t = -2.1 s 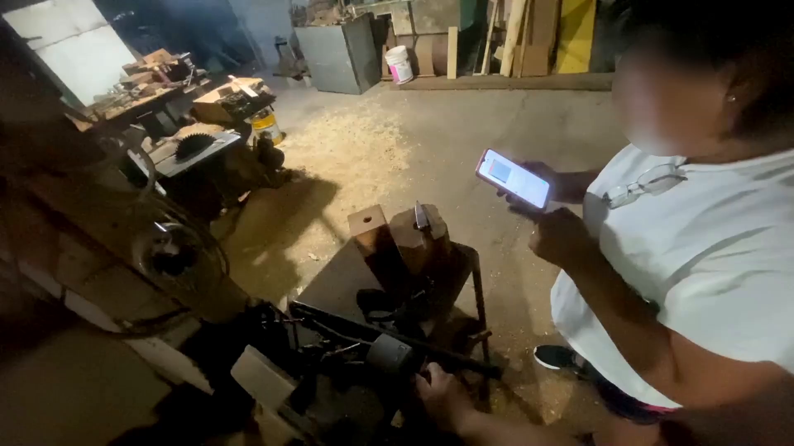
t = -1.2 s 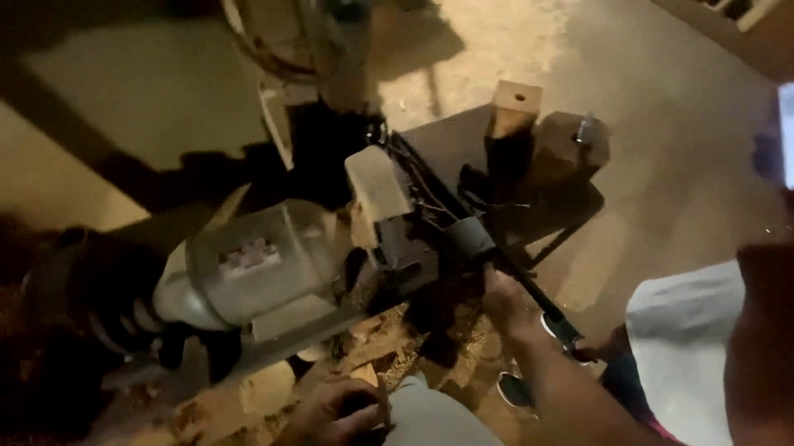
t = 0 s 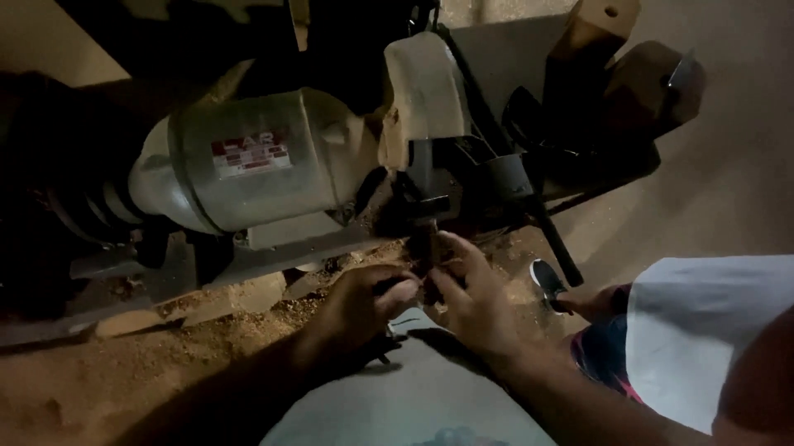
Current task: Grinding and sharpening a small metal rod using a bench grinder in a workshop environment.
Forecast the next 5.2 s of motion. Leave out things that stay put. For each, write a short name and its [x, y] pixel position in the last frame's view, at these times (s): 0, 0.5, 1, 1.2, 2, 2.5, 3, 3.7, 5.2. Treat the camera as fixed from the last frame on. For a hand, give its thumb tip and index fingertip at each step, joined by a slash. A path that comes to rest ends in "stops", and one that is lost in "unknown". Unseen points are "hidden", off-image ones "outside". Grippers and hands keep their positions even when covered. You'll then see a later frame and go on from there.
small flat metal rod: [433, 243] [435, 202] [428, 205] [432, 205] [441, 198] [445, 209] [447, 267] [445, 255] [443, 194]
thin metal rod: [378, 337] [378, 337] [375, 339] [379, 341] [383, 351] [394, 352] [405, 328] [420, 294] [432, 257]
left hand: [419, 282]/[423, 283] [400, 296]/[403, 308] [398, 299]/[403, 308] [403, 301]/[408, 312] [407, 313]/[414, 319] [423, 311]/[430, 321] [426, 286]/[432, 294] [448, 255]/[453, 270] [445, 213]/[444, 238]
right hand: [444, 268]/[448, 233] [432, 224]/[435, 194] [428, 224]/[430, 197] [433, 231]/[431, 200] [441, 225]/[441, 193] [446, 241]/[442, 206] [461, 293]/[446, 270] [459, 277]/[451, 277] [449, 223]/[443, 215]

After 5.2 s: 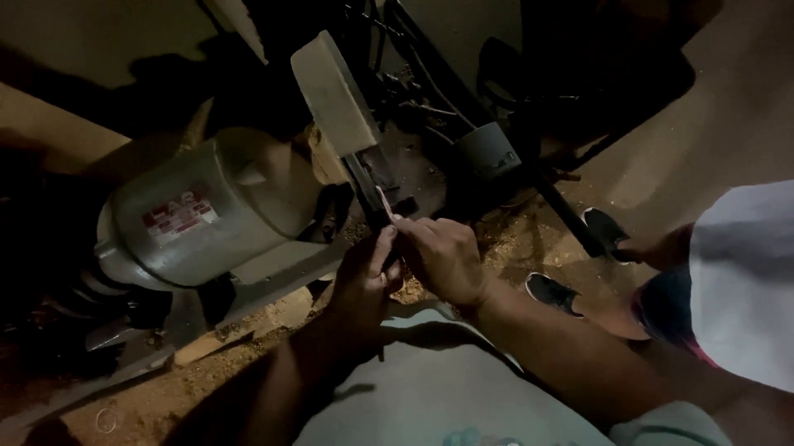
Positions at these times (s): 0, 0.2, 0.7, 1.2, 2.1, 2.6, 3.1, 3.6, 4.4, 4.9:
small flat metal rod: [386, 207] [383, 204] [384, 210] [390, 216] [381, 202] [405, 259] [398, 268] [385, 232] [371, 222] [377, 226]
thin metal rod: [383, 279] [384, 279] [380, 287] [383, 292] [376, 281] [382, 313] [378, 330] [372, 332] [371, 344] [377, 346]
left hand: [391, 227]/[394, 256] [395, 229]/[397, 257] [389, 231]/[395, 267] [396, 243]/[400, 272] [386, 220]/[387, 249] [399, 254]/[399, 272] [400, 275]/[405, 294] [388, 276]/[395, 261] [375, 303]/[388, 289] [390, 304]/[399, 292]
right hand: [400, 235]/[393, 228] [395, 231]/[389, 221] [395, 237]/[390, 222] [396, 243]/[394, 227] [390, 228]/[388, 217] [417, 277]/[415, 265] [422, 298]/[419, 283] [394, 258]/[391, 233] [378, 231]/[374, 211] [389, 255]/[381, 229]

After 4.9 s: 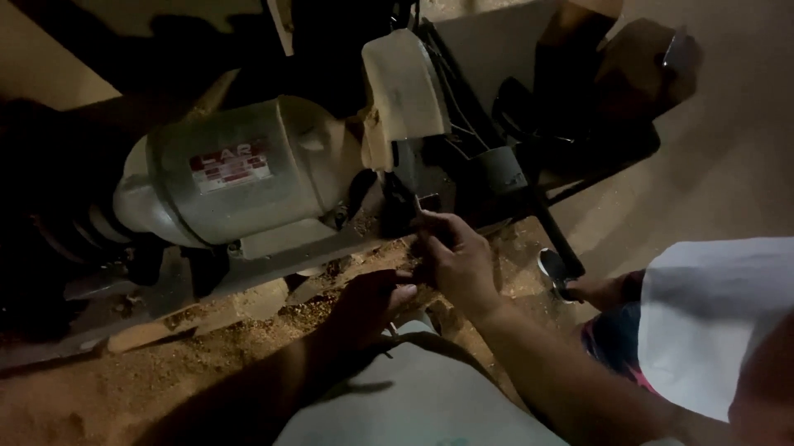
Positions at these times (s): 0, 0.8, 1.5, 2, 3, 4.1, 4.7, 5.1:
small flat metal rod: [418, 211] [421, 209] [434, 280] [431, 277] [421, 206] [423, 232] [444, 290] [435, 252]
left hand: [413, 289]/[418, 279] [420, 282]/[420, 280] [438, 282]/[445, 290] [419, 269]/[432, 274] [389, 272]/[394, 266] [397, 296]/[400, 270] [428, 285]/[418, 298] [424, 268]/[426, 284]
right hand: [426, 239]/[419, 215] [429, 231]/[426, 213] [454, 306]/[439, 292] [456, 302]/[440, 288] [423, 235]/[418, 217] [435, 262]/[432, 243] [469, 277]/[451, 280] [451, 260]/[445, 247]

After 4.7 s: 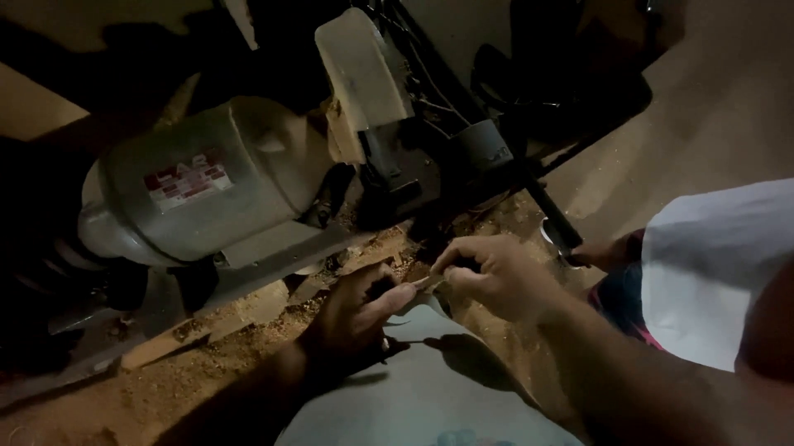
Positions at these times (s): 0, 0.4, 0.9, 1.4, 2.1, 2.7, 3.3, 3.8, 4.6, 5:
small flat metal rod: [426, 284] [412, 245] [422, 223] [391, 202] [389, 199] [395, 200] [390, 201] [402, 239] [414, 212] [397, 201]
thin metal rod: [385, 341] [378, 323] [393, 310] hidden hidden hidden hidden hidden hidden hidden
left hand: [409, 279]/[402, 294] [401, 264]/[407, 280] [402, 258]/[418, 276] [377, 281]/[384, 283] [377, 275]/[382, 286] [392, 278]/[389, 296] [383, 309]/[381, 300] [390, 274]/[394, 277] [415, 251]/[413, 247] [394, 265]/[380, 278]
right hand: [448, 268]/[431, 272] [429, 252]/[423, 238] [422, 240]/[414, 239] [402, 209]/[398, 201] [392, 202]/[390, 195] [405, 221]/[401, 210] [393, 206]/[389, 199] [418, 263]/[412, 252] [421, 239]/[418, 216] [402, 218]/[399, 201]

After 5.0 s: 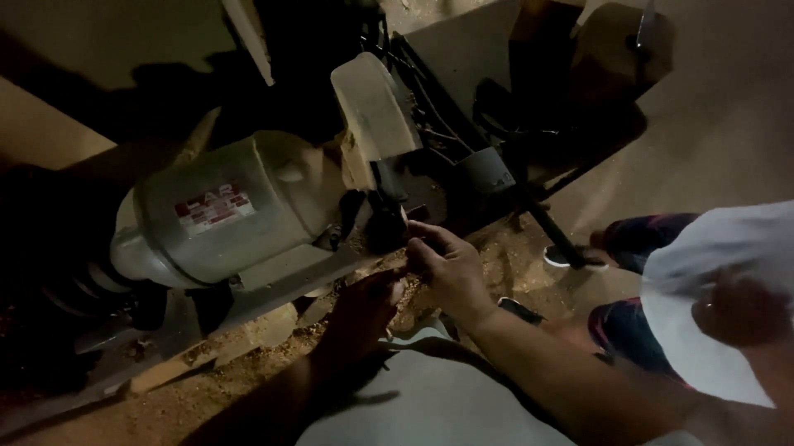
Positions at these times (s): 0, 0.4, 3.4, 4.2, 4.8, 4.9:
left hand: [403, 285]/[390, 297] [397, 299]/[405, 284] [488, 284]/[486, 298] [370, 330]/[361, 351] [360, 326]/[358, 349] [349, 351]/[361, 341]
right hand: [411, 239]/[408, 223] [405, 234]/[401, 218] [547, 329]/[568, 352] [417, 250]/[428, 254] [409, 241]/[416, 242] [416, 243]/[417, 245]

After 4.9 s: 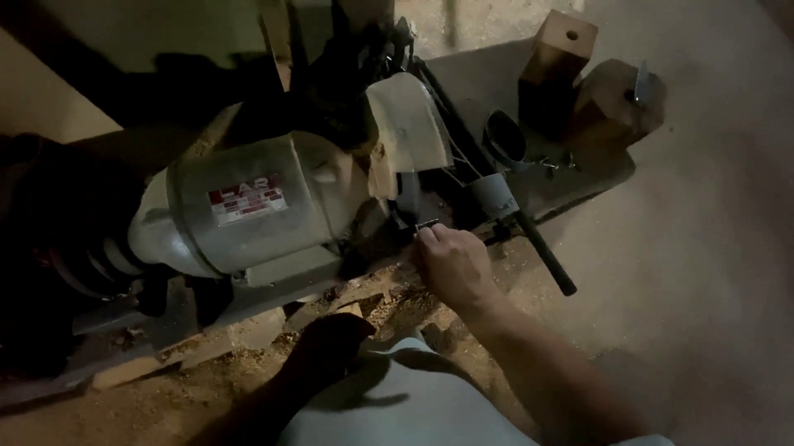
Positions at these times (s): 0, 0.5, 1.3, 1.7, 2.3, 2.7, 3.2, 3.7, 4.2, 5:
small flat metal rod: [417, 233] [422, 242] [425, 305] [426, 304] [449, 248] [424, 227] [422, 233] [423, 306] [432, 285] [438, 246]
thin metal rod: hidden hidden [392, 358] [390, 350] [390, 331] [376, 344] [372, 341] [382, 335] [390, 350] [400, 340]
left hand: [352, 347]/[365, 339] [359, 346]/[370, 335] [418, 309]/[419, 321] [416, 295]/[433, 307] [412, 280]/[421, 294] [399, 296]/[403, 305] [391, 291]/[394, 298] [405, 273]/[405, 299] [419, 297]/[419, 319] [429, 294]/[424, 317]
right hand: [427, 249]/[429, 251] [444, 267]/[441, 275] [445, 322]/[453, 352] [439, 320]/[441, 349] [454, 267]/[448, 291] [424, 237]/[418, 262] [424, 245]/[421, 268] [436, 315]/[451, 339] [440, 289]/[431, 300] [439, 266]/[432, 261]

